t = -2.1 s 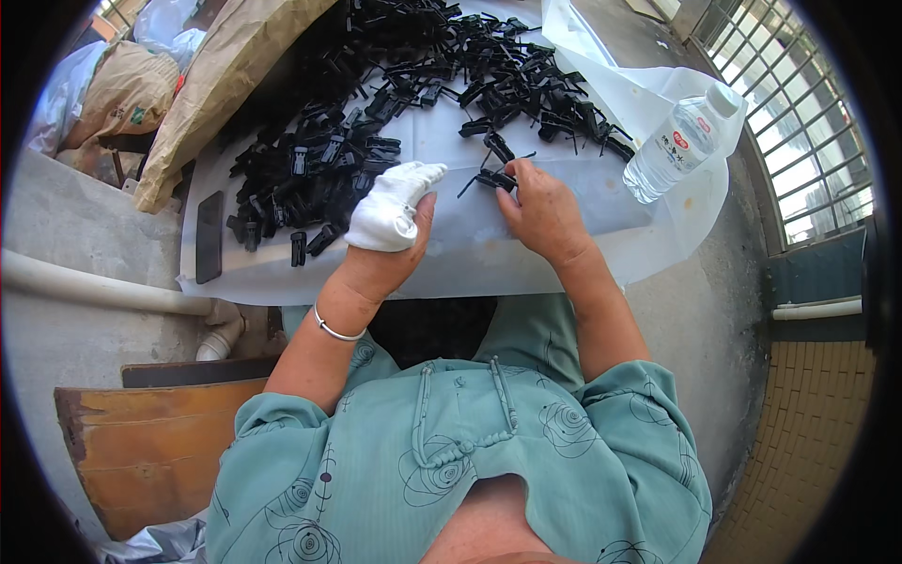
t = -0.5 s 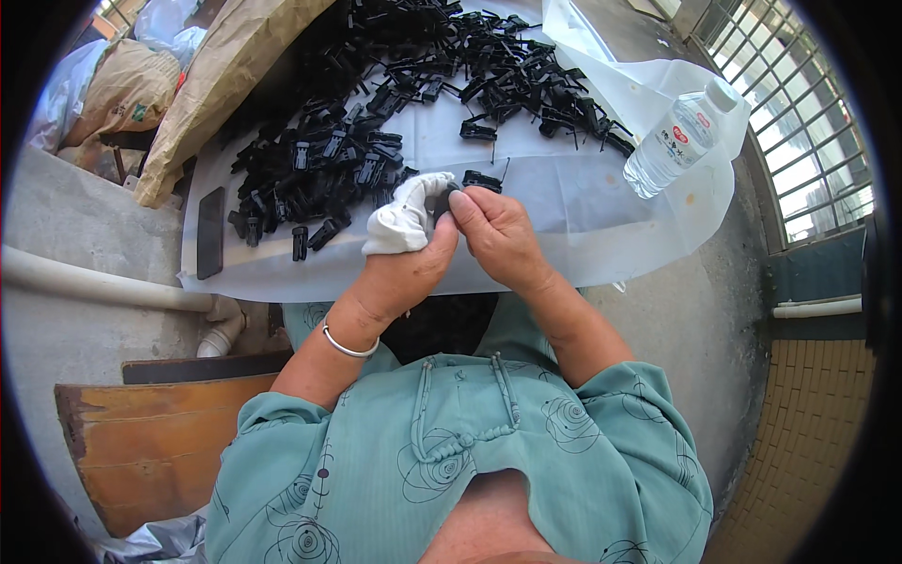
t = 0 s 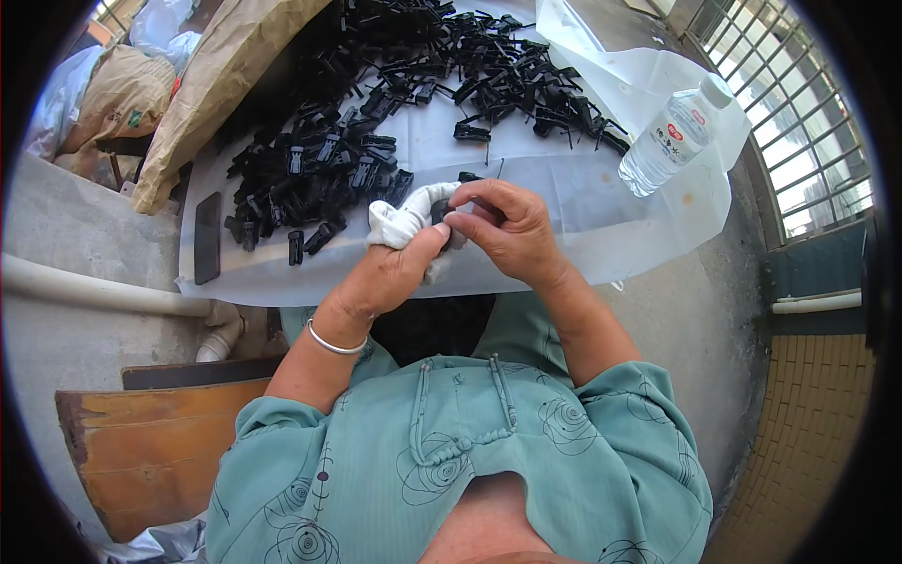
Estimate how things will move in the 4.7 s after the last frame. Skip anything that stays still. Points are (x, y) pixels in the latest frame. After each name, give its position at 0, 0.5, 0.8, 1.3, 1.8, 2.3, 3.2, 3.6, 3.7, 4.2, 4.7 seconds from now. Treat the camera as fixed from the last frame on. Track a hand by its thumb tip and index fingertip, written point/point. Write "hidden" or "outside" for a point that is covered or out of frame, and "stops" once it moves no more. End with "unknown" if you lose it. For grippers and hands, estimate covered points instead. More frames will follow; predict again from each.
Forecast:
black plastic clip: (471, 178) (471, 178) (464, 180) (440, 193) (445, 201) (426, 190) (434, 199) hidden hidden hidden hidden
black plastic clip: (472, 133) (472, 133) (472, 133) (472, 133) (472, 133) (472, 133) (472, 133) (466, 143) (463, 151) (445, 203) (472, 211)
left hand: (441, 224)/(455, 196) (443, 233)/(452, 209) (393, 180)/(392, 138) (451, 203)/(437, 179) (451, 221)/(451, 196) (437, 202)/(431, 173) (439, 217)/(444, 187) (385, 184)/(383, 150) (402, 195)/(404, 165) (454, 210)/(442, 202) (460, 220)/(466, 196)
right hand: (454, 220)/(459, 205) (447, 216)/(456, 230) (481, 172)/(485, 178) (481, 221)/(477, 213) (460, 203)/(469, 219) (462, 210)/(460, 214) (441, 201)/(451, 216) (495, 157)/(506, 161) (502, 163)/(511, 166) (476, 228)/(479, 213) (464, 198)/(486, 202)

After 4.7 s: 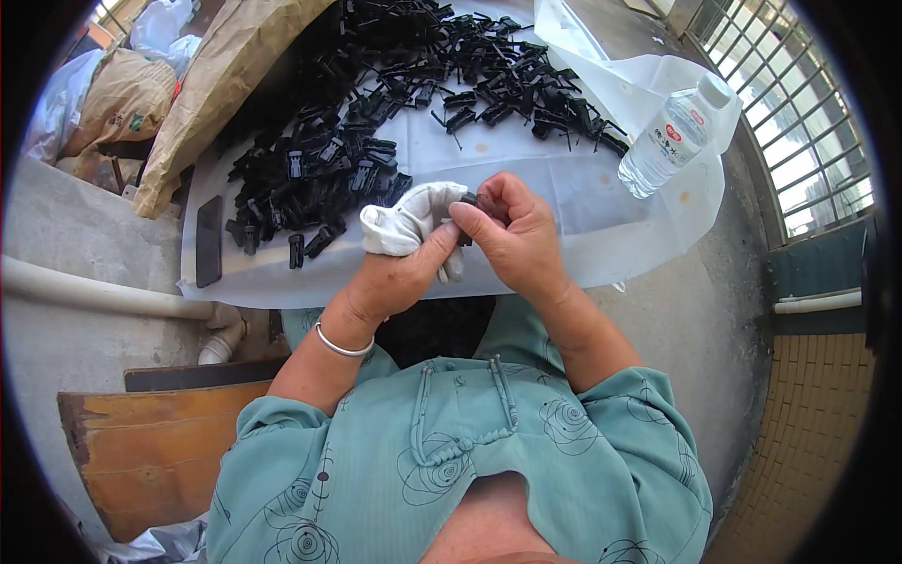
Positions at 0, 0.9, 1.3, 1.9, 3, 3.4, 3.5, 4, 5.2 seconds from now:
black plastic clip: (467, 214) (444, 217) (427, 201) (445, 212) hidden hidden hidden hidden hidden
black plastic clip: hidden hidden hidden hidden (510, 162) (515, 173) (506, 195) (451, 218) (434, 213)
left hand: (457, 223)/(462, 199) (451, 229)/(452, 201) (438, 212)/(437, 182) (449, 230)/(457, 203) (403, 203)/(405, 175) (447, 223)/(456, 198) (454, 220)/(464, 190) (444, 224)/(452, 200) (446, 230)/(441, 193)
right hand: (460, 201)/(483, 205) (457, 212)/(450, 233) (465, 227)/(465, 221) (458, 221)/(467, 238) (516, 114)/(517, 119) (523, 182)/(529, 161) (515, 202)/(521, 181) (446, 249)/(462, 219) (462, 222)/(462, 231)

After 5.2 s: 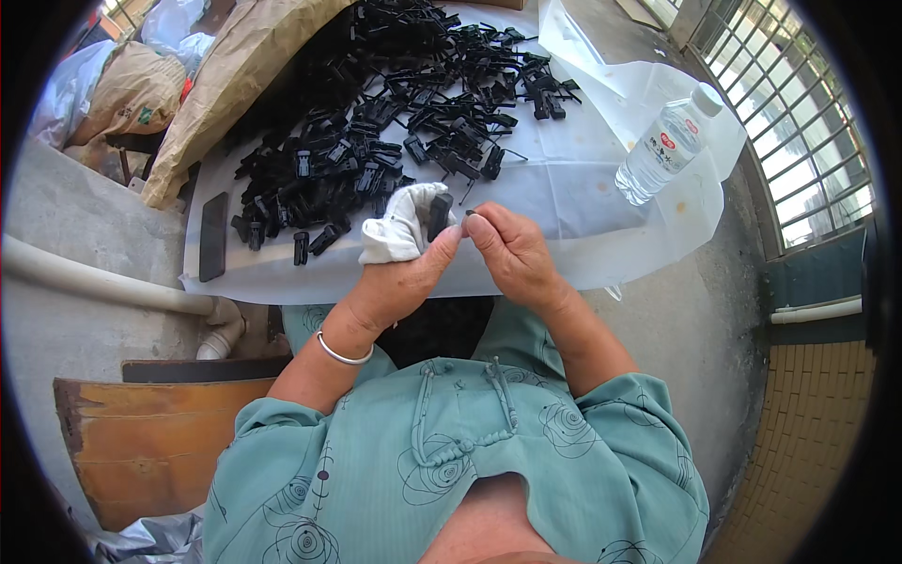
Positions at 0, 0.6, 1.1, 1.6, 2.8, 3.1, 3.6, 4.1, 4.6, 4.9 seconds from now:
black plastic clip: (459, 166) (459, 166) (459, 166) (467, 165) (443, 215) (423, 197) (444, 220) (442, 214) hidden hidden
black plastic clip: (493, 162) (493, 162) (493, 162) (493, 162) (493, 162) (493, 162) (493, 162) (493, 162) (498, 164) (508, 179)
left hand: (450, 231)/(445, 196) (436, 231)/(448, 200) (444, 241)/(452, 211) (396, 184)/(385, 139) (449, 232)/(447, 205) (432, 211)/(425, 181) (448, 235)/(461, 208) (446, 232)/(451, 207) (386, 168)/(382, 115) (429, 217)/(430, 192)
right hand: (465, 224)/(465, 233) (466, 247)/(473, 247) (452, 236)/(460, 249) (472, 178)/(483, 168) (447, 219)/(454, 236) (462, 209)/(464, 218) (450, 218)/(460, 211) (447, 222)/(454, 236) (497, 171)/(506, 161) (499, 182)/(510, 164)

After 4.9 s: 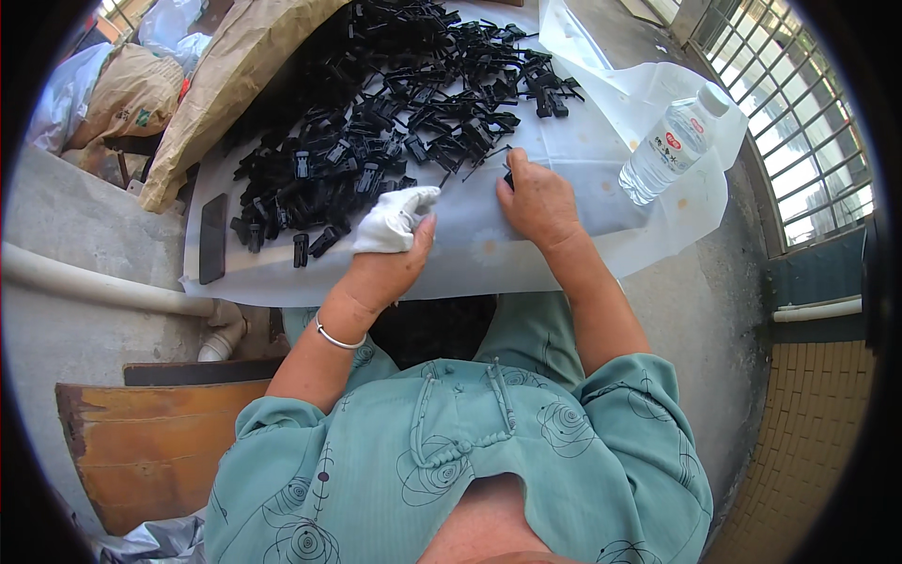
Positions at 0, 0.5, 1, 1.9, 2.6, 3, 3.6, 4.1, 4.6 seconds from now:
black plastic clip: (509, 179) (499, 250) (454, 212) (445, 213) (443, 216) (437, 210) hidden hidden hidden
black plastic clip: hidden hidden hidden hidden hidden hidden (493, 153) (444, 215) (442, 210)
left hand: (429, 218)/(430, 193) (435, 221)/(468, 218) (450, 213)/(451, 189) (453, 223)/(444, 189) (451, 233)/(459, 207) (441, 233)/(445, 215) (424, 193)/(423, 169) (445, 209)/(445, 192) (449, 229)/(449, 200)
right hand: (499, 181)/(511, 163) (504, 229)/(494, 230) (438, 262)/(450, 238) (464, 211)/(466, 228) (456, 226)/(466, 234) (443, 214)/(452, 230) (484, 165)/(499, 165) (447, 231)/(467, 229) (458, 214)/(469, 231)

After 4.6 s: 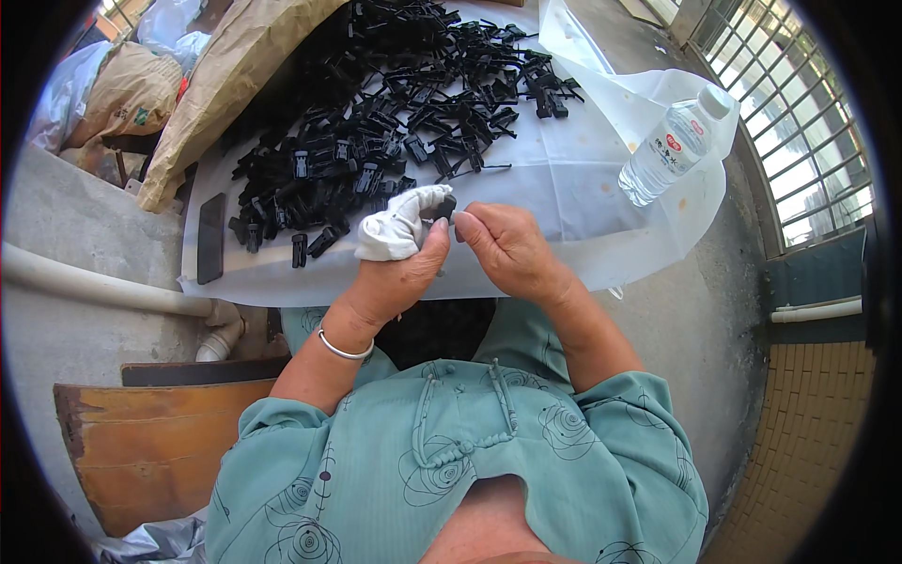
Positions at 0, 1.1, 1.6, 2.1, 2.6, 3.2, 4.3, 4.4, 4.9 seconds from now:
black plastic clip: (443, 162) (443, 162) (443, 162) (447, 160) (458, 217) (446, 215) (435, 222) (440, 225) (448, 221)
left hand: (450, 229)/(449, 200) (443, 232)/(453, 204) (438, 232)/(445, 208) (381, 182)/(369, 152) (452, 221)/(454, 196) (451, 227)/(449, 194) (443, 240)/(452, 216) (445, 242)/(452, 220) (453, 240)/(462, 218)
right hand: (459, 215)/(470, 232) (452, 220)/(463, 229) (437, 220)/(445, 240) (473, 180)/(472, 171) (453, 204)/(466, 209) (459, 212)/(461, 224) (454, 230)/(463, 244) stops

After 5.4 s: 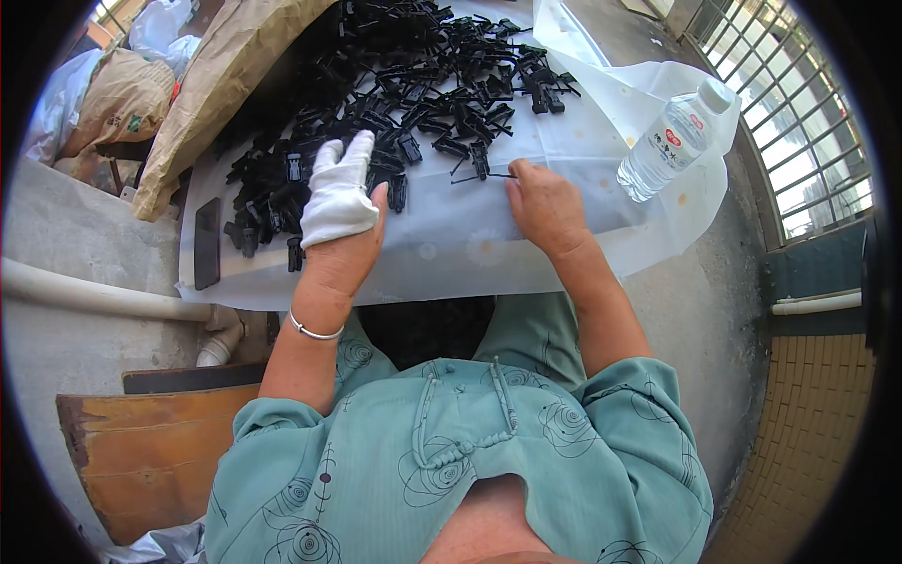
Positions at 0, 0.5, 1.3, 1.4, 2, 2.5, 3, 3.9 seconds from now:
black plastic clip: (481, 161) (459, 231) (428, 200) (425, 202) (444, 215) hidden hidden hidden
black plastic clip: hidden (474, 130) (474, 130) (474, 130) (474, 130) (474, 134) (464, 168) (466, 206)
left hand: (383, 188)/(372, 141) (456, 225)/(460, 206) (441, 215)/(435, 180) (434, 210)/(432, 176) (449, 234)/(456, 206) (389, 185)/(386, 140) (436, 205)/(437, 180) (465, 213)/(471, 189)
right hand: (509, 180)/(516, 178) (461, 220)/(470, 216) (464, 223)/(464, 223) (466, 232)/(465, 223) (450, 221)/(460, 234) (484, 149)/(493, 134) (485, 178)/(491, 173) (487, 240)/(486, 237)

